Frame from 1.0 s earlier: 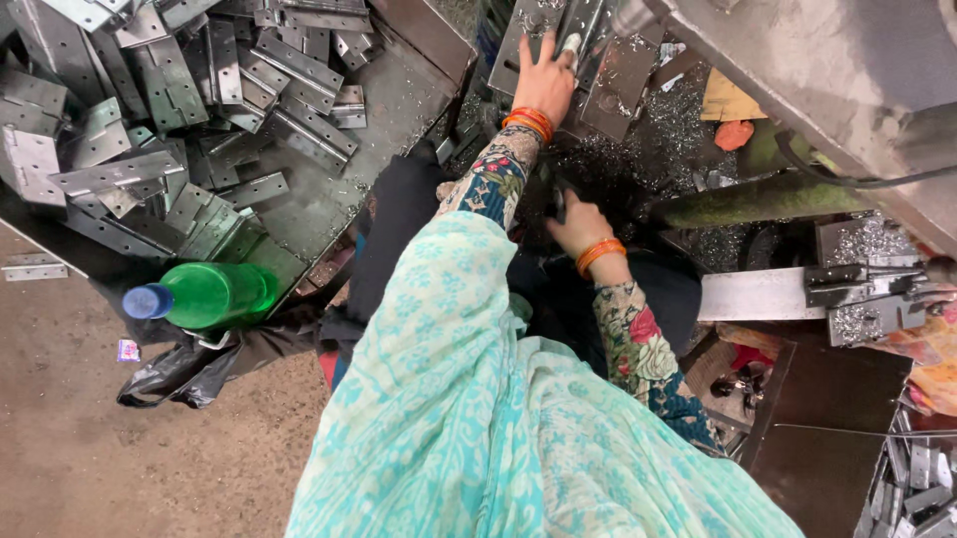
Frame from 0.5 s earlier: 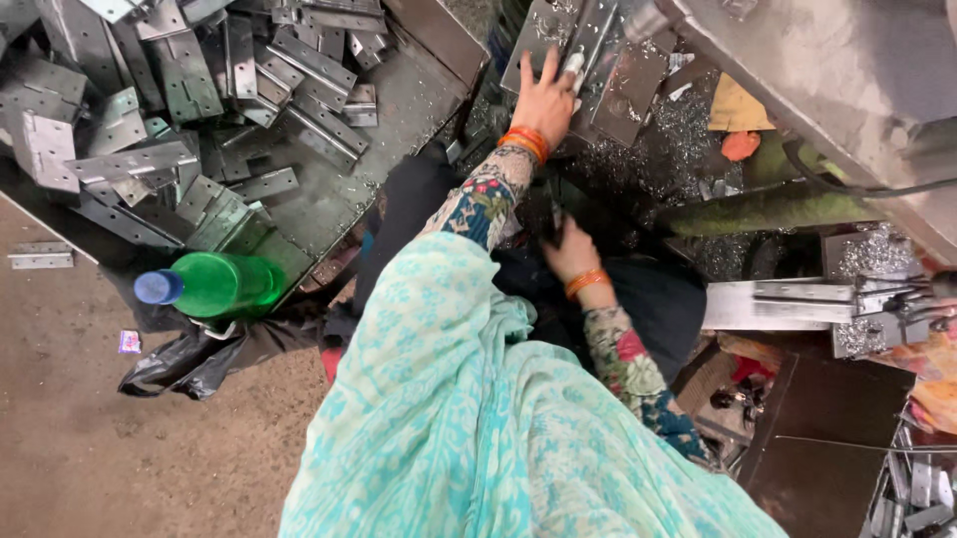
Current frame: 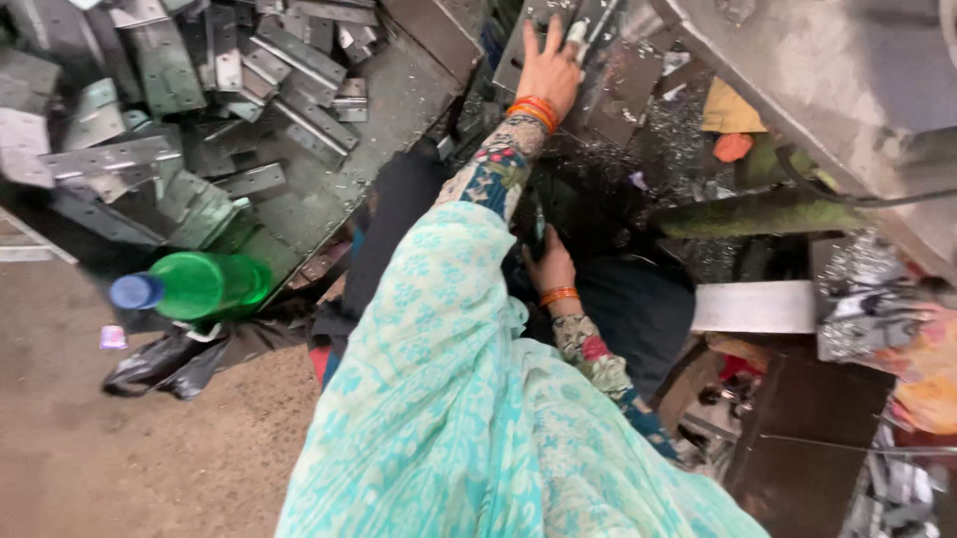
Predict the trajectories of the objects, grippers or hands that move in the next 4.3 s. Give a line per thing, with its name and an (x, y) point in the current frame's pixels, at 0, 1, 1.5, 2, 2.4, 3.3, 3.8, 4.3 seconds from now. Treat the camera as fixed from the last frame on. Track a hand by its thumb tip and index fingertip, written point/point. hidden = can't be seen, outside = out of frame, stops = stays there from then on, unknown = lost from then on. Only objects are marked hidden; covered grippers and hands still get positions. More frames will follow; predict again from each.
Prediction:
dark bent machine lever: (538, 224) (523, 175) (535, 169) (554, 193) (553, 190) (551, 199) (545, 209) (559, 201)
steel hinge: (317, 129) (294, 123) (360, 74) (569, 80) (565, 81) (575, 66) (580, 50) (587, 52)
left hand: (570, 74)/(570, 61) (307, 131)/(264, 130) (376, 104)/(329, 71) (558, 95)/(558, 58) (549, 148)/(562, 110) (542, 133)/(551, 96) (545, 122)/(553, 101) (548, 124)/(551, 105)
right hand: (524, 246)/(549, 219) (533, 223)/(552, 194) (538, 219)/(559, 195) (543, 222)/(561, 197) (540, 223)/(561, 199) (539, 228)/(561, 196) (532, 241)/(561, 209) (543, 228)/(565, 199)

